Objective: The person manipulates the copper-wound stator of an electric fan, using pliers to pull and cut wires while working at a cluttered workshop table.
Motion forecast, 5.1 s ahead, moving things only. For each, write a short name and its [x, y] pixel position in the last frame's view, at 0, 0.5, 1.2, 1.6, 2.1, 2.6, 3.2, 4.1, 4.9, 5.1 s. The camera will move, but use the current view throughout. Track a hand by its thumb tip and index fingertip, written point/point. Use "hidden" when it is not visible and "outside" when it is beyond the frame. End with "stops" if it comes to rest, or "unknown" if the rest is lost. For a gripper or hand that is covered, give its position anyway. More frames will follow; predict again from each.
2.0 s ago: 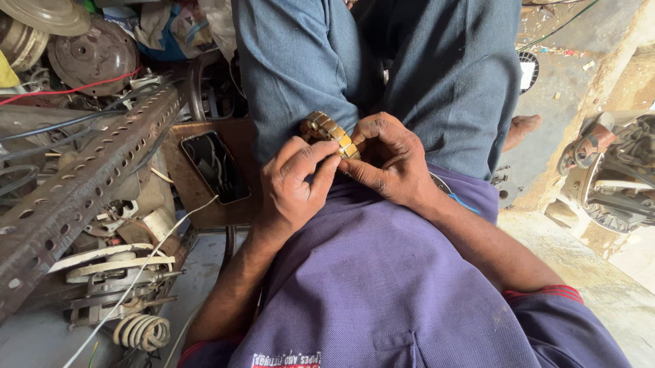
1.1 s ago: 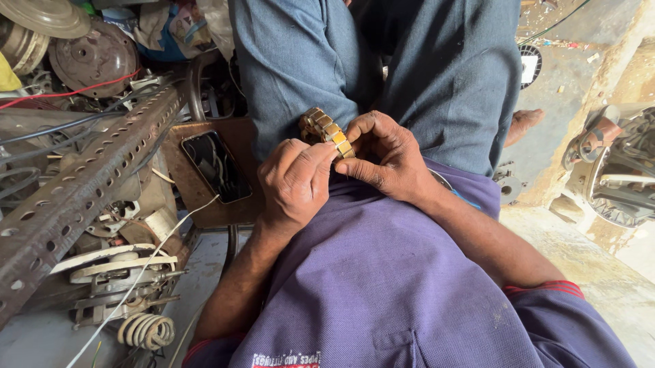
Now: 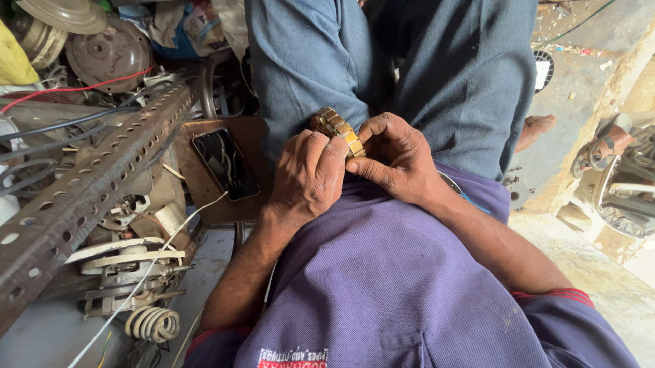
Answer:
copper-wound fan stator: [338, 133] [336, 132] [339, 132] [345, 143] [346, 153] [339, 160] [341, 149] [341, 142] [350, 164] [352, 165]
left hand: [344, 147]/[343, 141] [340, 147]/[340, 142] [340, 144]/[343, 139] [346, 154]/[342, 147] [341, 161]/[340, 158] [338, 171]/[333, 168] [342, 162]/[343, 156] [341, 153]/[340, 151] unknown
right hand: [353, 168]/[359, 144] [355, 167]/[358, 143] [354, 163]/[361, 140] [362, 169]/[363, 154] [352, 184]/[354, 163] [350, 191]/[355, 172] [350, 179]/[354, 158] [359, 165]/[360, 144] [365, 185]/[369, 167] [364, 185]/[368, 167]

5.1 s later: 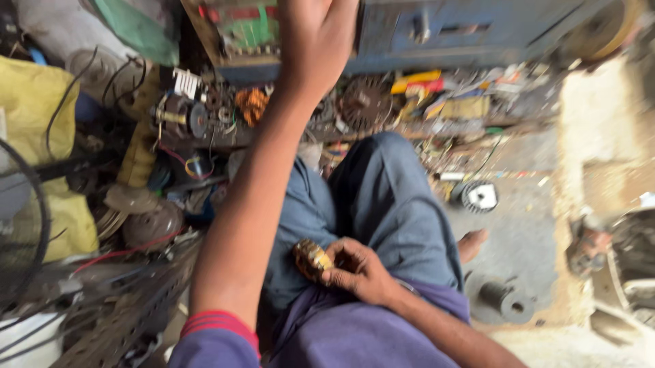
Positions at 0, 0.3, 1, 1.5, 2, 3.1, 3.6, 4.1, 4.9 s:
copper-wound fan stator: [313, 261] [302, 244] [294, 250] [292, 251] [295, 245] stops
left hand: [346, 27]/[342, 21] [286, 230]/[277, 204] [296, 257]/[287, 240] [296, 259]/[292, 254] [292, 259]/[278, 248] [301, 250]/[295, 247] [299, 252]/[287, 246] [295, 255]/[287, 248] [298, 252]/[293, 251]
right hand: [324, 275]/[327, 260] [313, 265]/[315, 249] [308, 275]/[309, 256] [308, 274]/[309, 256] [309, 267]/[309, 250] stops

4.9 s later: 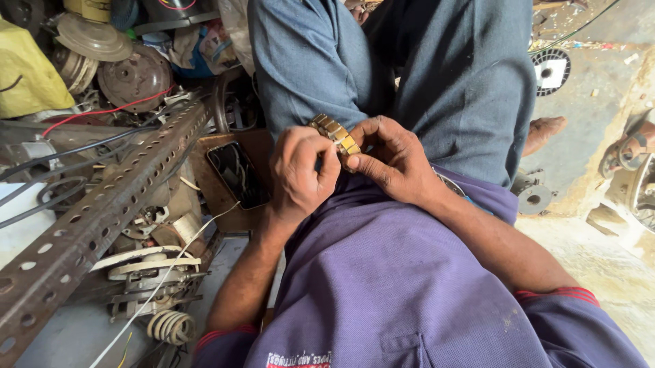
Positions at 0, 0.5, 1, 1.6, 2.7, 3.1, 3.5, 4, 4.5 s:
copper-wound fan stator: [335, 138] [340, 140] [360, 161] [338, 139] [347, 136] [344, 145] [397, 175] [408, 144] [414, 144]
left hand: [334, 144]/[328, 144] [300, 95]/[292, 95] unknown
right hand: [351, 162]/[351, 142] [361, 157]/[363, 139] [370, 166]/[370, 151] [356, 155]/[361, 136] [350, 182]/[343, 173] [358, 202]/[358, 192] [445, 101]/[369, 123] [463, 99]/[374, 98] [467, 99]/[373, 99]

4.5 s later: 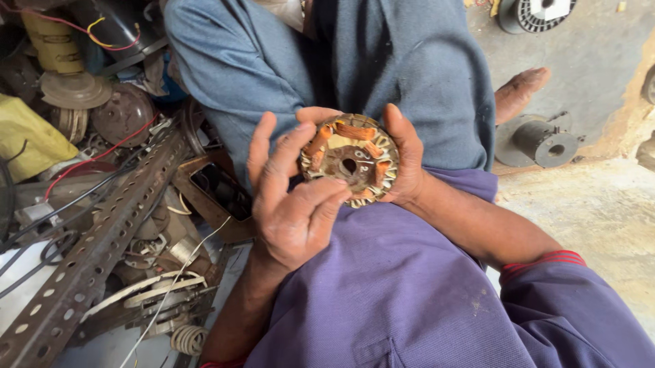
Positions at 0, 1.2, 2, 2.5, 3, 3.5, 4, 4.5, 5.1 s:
copper-wound fan stator: [349, 160] [361, 167] [291, 187] [276, 186] [269, 199] [278, 197] [273, 203] [321, 177] [348, 152]
left hand: [347, 190]/[338, 180] [334, 201]/[298, 167] [269, 224]/[286, 129] [194, 186]/[288, 134] [194, 182]/[294, 148] [202, 190]/[296, 145] [211, 223]/[288, 138] [346, 215]/[304, 146] [315, 220]/[300, 113]
right hand: [397, 103]/[306, 119] [413, 105]/[307, 123] [367, 183]/[306, 124] [316, 237]/[306, 203] [344, 197]/[352, 165] [346, 152]/[345, 132] [345, 155]/[346, 136] [370, 100]/[288, 120] [419, 100]/[326, 103]

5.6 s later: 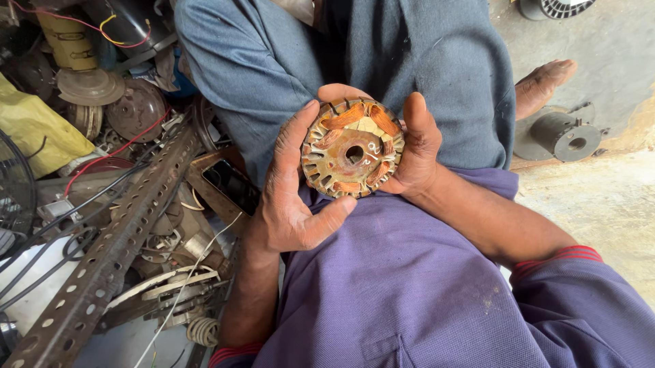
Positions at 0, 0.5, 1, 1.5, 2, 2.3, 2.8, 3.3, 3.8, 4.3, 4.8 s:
copper-wound fan stator: [352, 149] [350, 141] [347, 137] [341, 141] [338, 143] stops
left hand: [347, 197]/[307, 112] [345, 181]/[308, 104] [345, 184]/[337, 152] [346, 183]/[339, 172] [364, 177]/[345, 159] [362, 169]/[350, 160] [363, 189]/[348, 167] [355, 199]/[333, 174] [358, 196]/[346, 180] [313, 192]/[300, 183] [336, 199]/[312, 162]
right hand: [425, 97]/[328, 97] [418, 88]/[326, 91] [422, 83]/[326, 87] [411, 87]/[320, 93] [403, 88]/[316, 94] [398, 97]/[314, 96] [402, 91]/[315, 95] [407, 87]/[313, 92] [410, 83]/[316, 94] [413, 82]/[311, 92] [414, 78]/[310, 98]

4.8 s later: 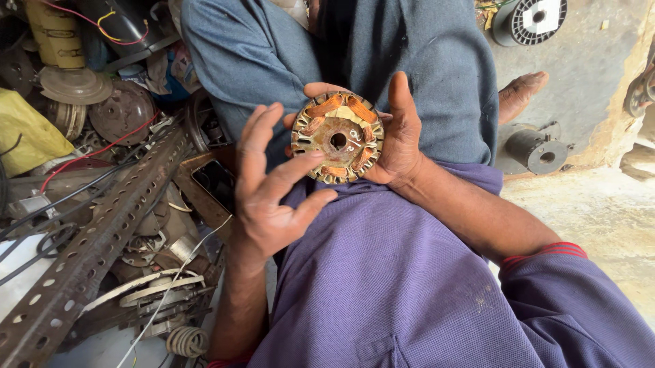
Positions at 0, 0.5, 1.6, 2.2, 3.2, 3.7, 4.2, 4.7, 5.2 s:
copper-wound fan stator: [337, 138] [338, 146] [341, 141] [340, 141] [360, 149] [357, 145] [352, 144] [318, 163] [266, 131]
left hand: [334, 190]/[313, 149] [346, 198]/[299, 128] [347, 192]/[316, 150] [349, 195]/[317, 150] [370, 207]/[343, 166] [374, 213]/[341, 171] [380, 191]/[334, 119] [326, 220]/[270, 103] [215, 142]/[278, 87]
right hand: [410, 73]/[311, 91] [414, 79]/[307, 102] [416, 78]/[314, 97] [416, 77]/[311, 96] [426, 78]/[330, 100] [424, 75]/[328, 97] [415, 80]/[325, 96] [402, 96]/[313, 110] [351, 113]/[326, 125]

